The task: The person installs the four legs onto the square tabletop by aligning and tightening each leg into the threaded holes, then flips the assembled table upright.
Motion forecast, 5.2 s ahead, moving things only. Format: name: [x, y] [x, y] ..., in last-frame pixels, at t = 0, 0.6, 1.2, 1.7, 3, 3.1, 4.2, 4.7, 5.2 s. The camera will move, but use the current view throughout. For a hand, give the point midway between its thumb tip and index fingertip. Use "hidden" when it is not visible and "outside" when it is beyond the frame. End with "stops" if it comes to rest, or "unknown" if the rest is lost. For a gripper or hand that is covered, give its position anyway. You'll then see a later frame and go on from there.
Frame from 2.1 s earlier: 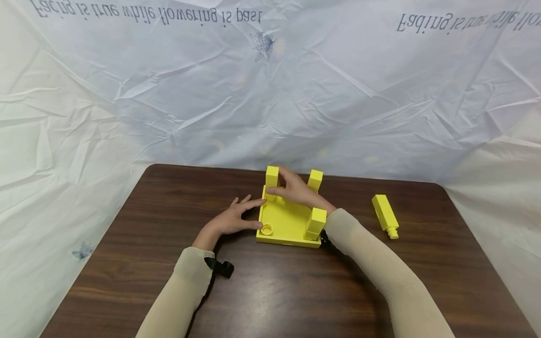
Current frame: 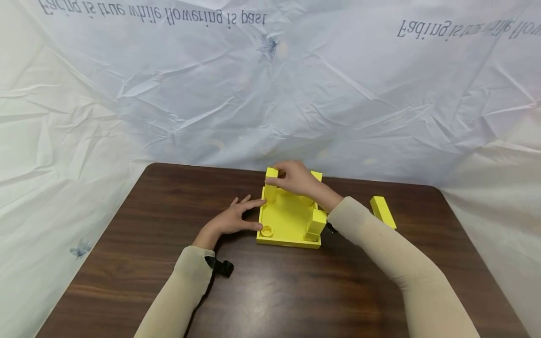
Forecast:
right hand: [268, 176] [271, 184] [269, 180] [302, 164] [371, 179] [373, 180] [374, 198] [374, 203] [377, 206]

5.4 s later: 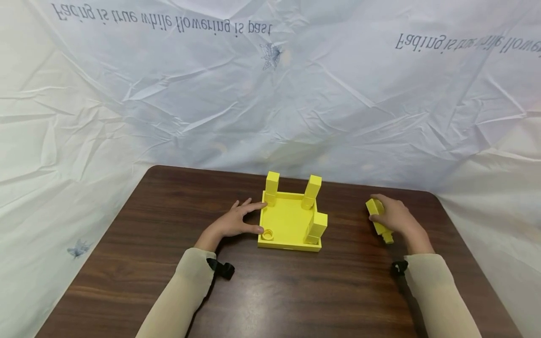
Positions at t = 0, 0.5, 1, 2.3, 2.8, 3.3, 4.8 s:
yellow screw-in table leg: [380, 220] [378, 210] [382, 200] [327, 184] [309, 199] [297, 210] [275, 221]
right hand: [374, 207] [375, 195] [382, 183] [331, 173] [307, 193] [294, 205] [273, 212]

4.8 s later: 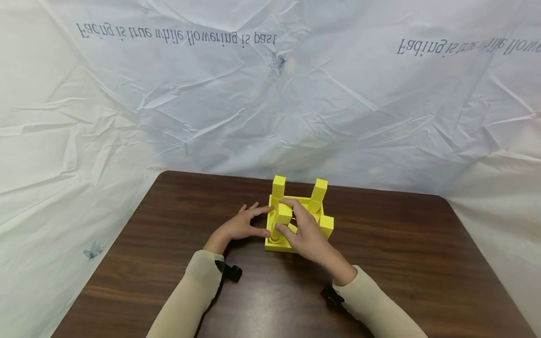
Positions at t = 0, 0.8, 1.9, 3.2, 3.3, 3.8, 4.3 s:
right hand: [279, 215] [275, 218] stops

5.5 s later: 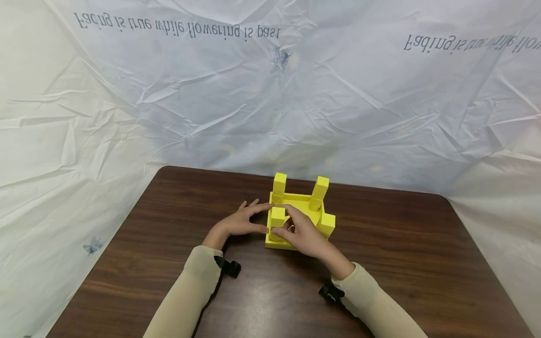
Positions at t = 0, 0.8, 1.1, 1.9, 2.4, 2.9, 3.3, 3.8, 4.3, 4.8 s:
right hand: [273, 220] [272, 224] [272, 232] [279, 231] [279, 231] [272, 229] [273, 225] [273, 222] [275, 230] [279, 234]

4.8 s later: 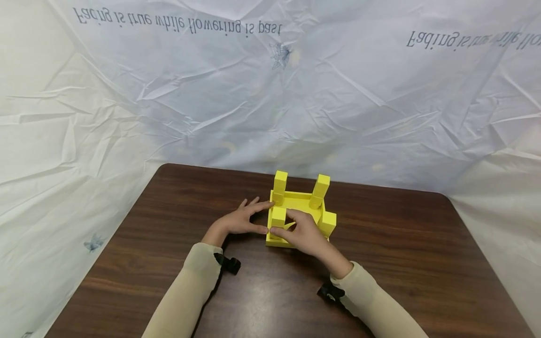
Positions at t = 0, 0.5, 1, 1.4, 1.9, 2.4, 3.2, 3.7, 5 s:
right hand: [280, 232] [273, 230] [272, 220] [279, 217] [332, 214] [338, 218] [327, 233] stops

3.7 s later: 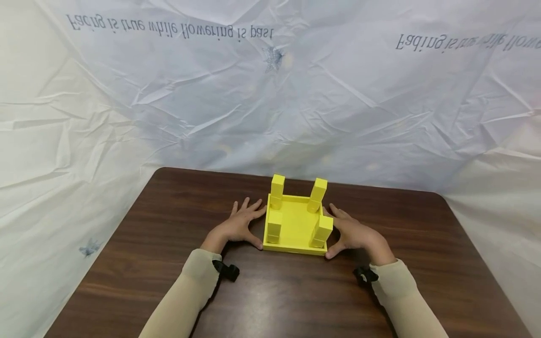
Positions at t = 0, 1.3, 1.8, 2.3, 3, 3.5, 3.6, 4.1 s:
yellow square tabletop: [295, 224] [296, 226] [298, 223] [298, 216] [298, 205] [300, 207] [301, 207] [306, 211]
yellow screw-in table leg: [276, 192] [275, 189] [278, 181] hidden hidden hidden hidden [279, 226]
yellow screw-in table leg: [274, 226] [273, 223] [275, 205] [276, 186] [279, 170] [280, 168] [281, 168] hidden
left hand: [267, 227] [265, 227] [266, 222] [268, 214] [268, 197] [270, 195] [271, 195] [276, 196]
right hand: [322, 234] [323, 233] [326, 226] [327, 214] [327, 201] [334, 197] [336, 197] [340, 196]

